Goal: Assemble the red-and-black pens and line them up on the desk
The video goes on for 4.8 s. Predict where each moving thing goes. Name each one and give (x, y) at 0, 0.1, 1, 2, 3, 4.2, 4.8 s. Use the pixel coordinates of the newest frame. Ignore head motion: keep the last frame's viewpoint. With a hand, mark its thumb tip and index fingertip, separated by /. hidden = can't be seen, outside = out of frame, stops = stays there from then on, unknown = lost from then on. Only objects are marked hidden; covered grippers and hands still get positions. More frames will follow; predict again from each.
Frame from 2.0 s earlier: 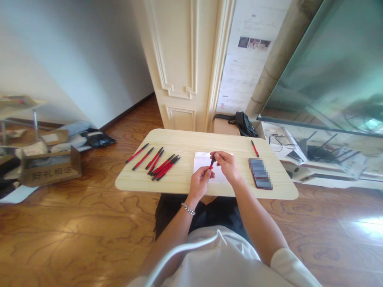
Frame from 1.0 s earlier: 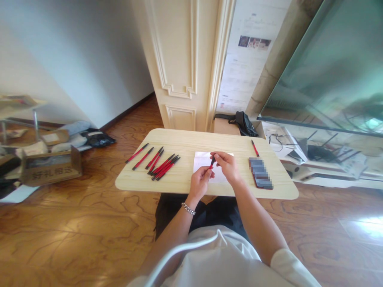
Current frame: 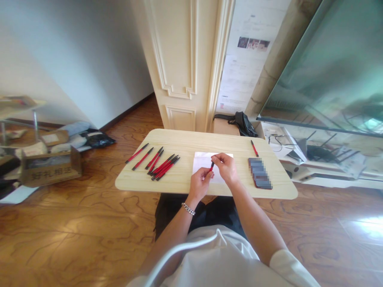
red-and-black pen: (211, 168) (211, 168) (227, 161) (234, 168) (233, 163) (221, 168) (218, 170)
left hand: (213, 172)/(213, 172) (213, 172)/(212, 171) (211, 171)/(209, 165) (199, 168)/(198, 165) (199, 173)/(200, 166) (203, 175)/(203, 168) (203, 174)/(203, 168)
right hand: (213, 157)/(212, 159) (213, 157)/(211, 158) (239, 156)/(233, 158) (247, 156)/(243, 163) (242, 150)/(232, 156) (214, 167)/(213, 170) (212, 169)/(210, 171)

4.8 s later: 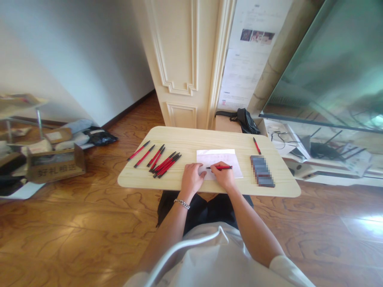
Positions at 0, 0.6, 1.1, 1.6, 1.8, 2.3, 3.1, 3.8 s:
red-and-black pen: (220, 167) (222, 167) (220, 168) (222, 166) (229, 162) (242, 163) (236, 161) (227, 159)
left hand: (205, 172)/(204, 166) (205, 172)/(204, 166) (205, 172)/(204, 166) (205, 172)/(204, 166) (204, 171)/(204, 165) (205, 172)/(203, 166) (216, 173)/(214, 165) (219, 151)/(220, 151)
right hand: (213, 166)/(212, 168) (215, 165)/(214, 168) (213, 166)/(212, 169) (215, 164)/(215, 167) (229, 155)/(225, 161) (259, 153)/(247, 160) (249, 150)/(246, 153) (232, 168)/(230, 164)

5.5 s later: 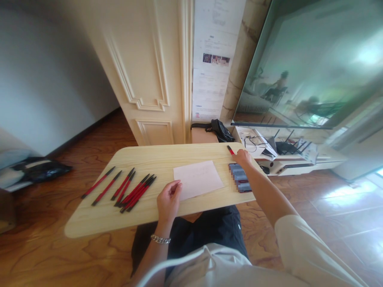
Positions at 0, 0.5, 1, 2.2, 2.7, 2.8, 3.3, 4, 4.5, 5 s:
black pen tip section: hidden hidden hidden (201, 170) (197, 174) (197, 174) (195, 175) (192, 169) (194, 178) (192, 178)
left hand: (181, 186)/(180, 182) (182, 185)/(180, 182) (156, 192)/(157, 189) (201, 190)/(200, 194) (188, 193)/(188, 192) (188, 192)/(188, 191) (185, 190)/(186, 190) (192, 185)/(192, 184) (198, 183)/(197, 186) (196, 183)/(197, 186)
right hand: (234, 155)/(238, 154) (233, 157)/(237, 157) (227, 156)/(228, 157) (200, 181)/(199, 186) (198, 182)/(200, 182) (198, 182)/(200, 182) (202, 177)/(201, 179) (193, 172)/(193, 177) (194, 171)/(193, 175) (193, 171)/(191, 173)

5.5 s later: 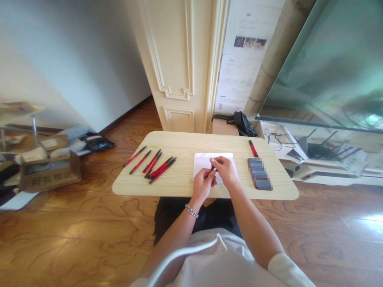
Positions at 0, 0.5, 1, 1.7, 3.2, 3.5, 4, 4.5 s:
right hand: (212, 159)/(212, 163) (214, 159)/(213, 163) (215, 159)/(212, 162) (215, 160)/(213, 162) (211, 159)/(214, 160) (208, 166)/(210, 168) (215, 154)/(213, 158) (213, 168)/(216, 172)

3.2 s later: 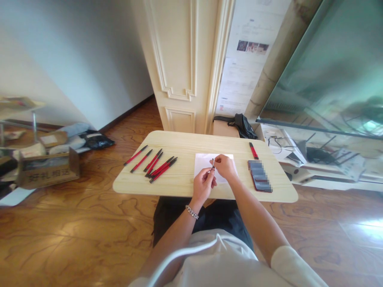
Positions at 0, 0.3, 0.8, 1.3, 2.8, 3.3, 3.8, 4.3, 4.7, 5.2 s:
red pen barrel with black end: (212, 173) (211, 173) (212, 175) (210, 175) (212, 182) (215, 183) (211, 186) (213, 185) (216, 181) (227, 168)
left hand: (214, 172)/(216, 171) (213, 171)/(213, 170) (214, 171)/(214, 170) (213, 171)/(214, 170) (215, 169)/(213, 167) (217, 172)/(214, 167) (212, 173)/(212, 171) (213, 170)/(211, 168) (217, 171)/(214, 165) (205, 170)/(204, 167)
right hand: (212, 160)/(215, 161) (209, 166)/(211, 169) (216, 155)/(215, 159) (214, 169)/(217, 173) (216, 167)/(215, 175) (217, 170)/(213, 172) (222, 168)/(219, 167) (221, 167)/(219, 167) (215, 180)/(217, 181) (227, 170)/(227, 171)

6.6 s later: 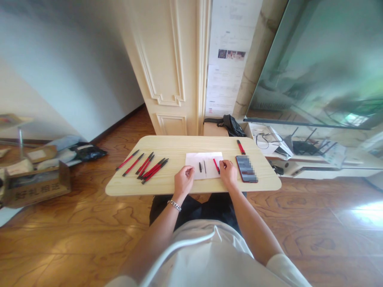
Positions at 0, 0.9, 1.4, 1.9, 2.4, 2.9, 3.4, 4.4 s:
red pen barrel with black end: (217, 166) (209, 164) (192, 167) stops
left hand: (195, 170)/(195, 170) (199, 169)/(199, 165) (197, 166)/(197, 162) (199, 167)/(200, 164) (201, 168)/(202, 165) (202, 169)/(203, 165) (202, 169)/(204, 166) (199, 168)/(200, 165)
right hand: (222, 163)/(221, 164) (210, 160)/(208, 163) (212, 163)/(210, 163) (210, 164)/(210, 165) (209, 162)/(209, 160) (205, 162)/(203, 160) (204, 164)/(199, 164) (203, 166)/(207, 165)

